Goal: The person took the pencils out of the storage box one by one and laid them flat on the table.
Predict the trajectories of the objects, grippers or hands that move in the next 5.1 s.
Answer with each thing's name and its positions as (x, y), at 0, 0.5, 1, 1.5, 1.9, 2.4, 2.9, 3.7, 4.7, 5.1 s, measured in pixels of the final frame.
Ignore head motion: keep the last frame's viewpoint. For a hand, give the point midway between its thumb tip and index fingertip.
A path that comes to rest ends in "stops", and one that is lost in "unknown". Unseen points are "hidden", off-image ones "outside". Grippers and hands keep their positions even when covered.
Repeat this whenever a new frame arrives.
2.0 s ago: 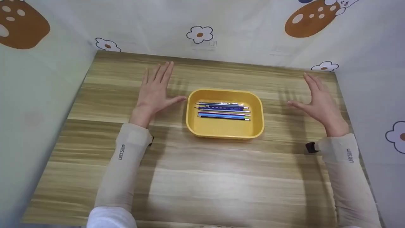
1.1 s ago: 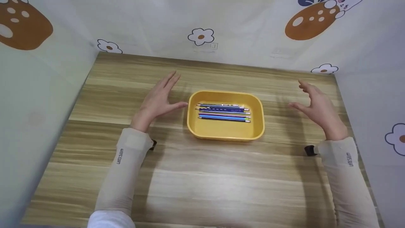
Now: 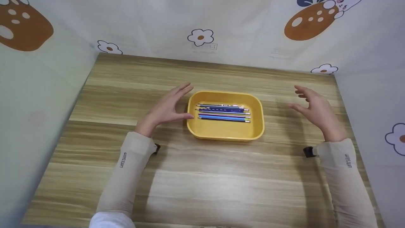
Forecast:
left hand: (192, 104) (195, 113) (196, 117) stops
right hand: (289, 98) (288, 99) (285, 99) (280, 97) (273, 96) (263, 93) (251, 90) (236, 89) (223, 98) (217, 103)

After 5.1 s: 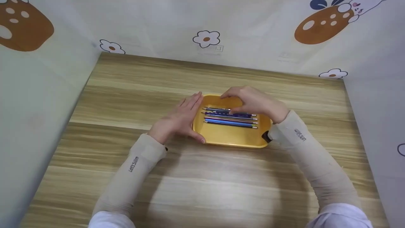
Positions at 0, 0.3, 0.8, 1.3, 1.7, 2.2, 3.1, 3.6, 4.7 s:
dark navy pencil with eraser: (230, 125) (230, 125) (230, 125) (230, 125) (231, 125) (230, 126) (231, 123) (231, 119) (244, 110)
right hand: (222, 108) (218, 111) (215, 117) (213, 125) (216, 127) (219, 127) (219, 124) (220, 120) (232, 109)

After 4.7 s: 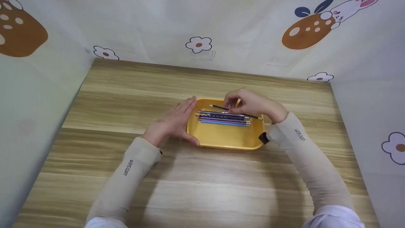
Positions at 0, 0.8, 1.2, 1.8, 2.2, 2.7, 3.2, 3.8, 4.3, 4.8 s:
dark navy pencil with eraser: (236, 112) (256, 108) (268, 109) (287, 107) (290, 107) (291, 109) (290, 110) stops
right hand: (225, 112) (245, 107) (257, 108) (273, 106) (277, 106) (279, 107) stops

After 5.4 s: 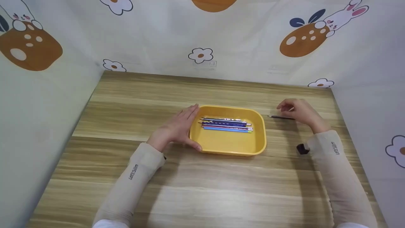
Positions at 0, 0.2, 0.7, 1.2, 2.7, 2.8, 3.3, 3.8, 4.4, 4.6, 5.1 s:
right hand: (278, 113) (276, 112) (270, 111) (265, 111) (243, 110) (240, 111) (227, 111) (219, 116) (217, 129) (217, 131) (217, 133)

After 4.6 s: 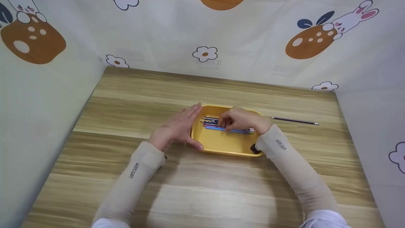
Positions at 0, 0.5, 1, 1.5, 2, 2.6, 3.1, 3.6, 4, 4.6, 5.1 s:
light blue pencil: (228, 130) (229, 130) (228, 132) (227, 134) (228, 133) (229, 130) (229, 128) (235, 124) (240, 122) (252, 118) (266, 118)
right hand: (219, 131) (218, 133) (217, 134) (217, 135) (217, 135) (219, 131) (220, 128) (225, 124) (231, 121) (244, 119) (257, 117)

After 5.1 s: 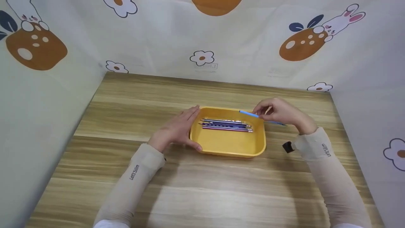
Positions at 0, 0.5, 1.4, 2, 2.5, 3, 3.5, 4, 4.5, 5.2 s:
light blue pencil: (262, 118) (276, 116) (288, 115) stops
right hand: (254, 118) (267, 116) (279, 115) (279, 115) (279, 115) (279, 116) (279, 115) (280, 114) (278, 111) (273, 109)

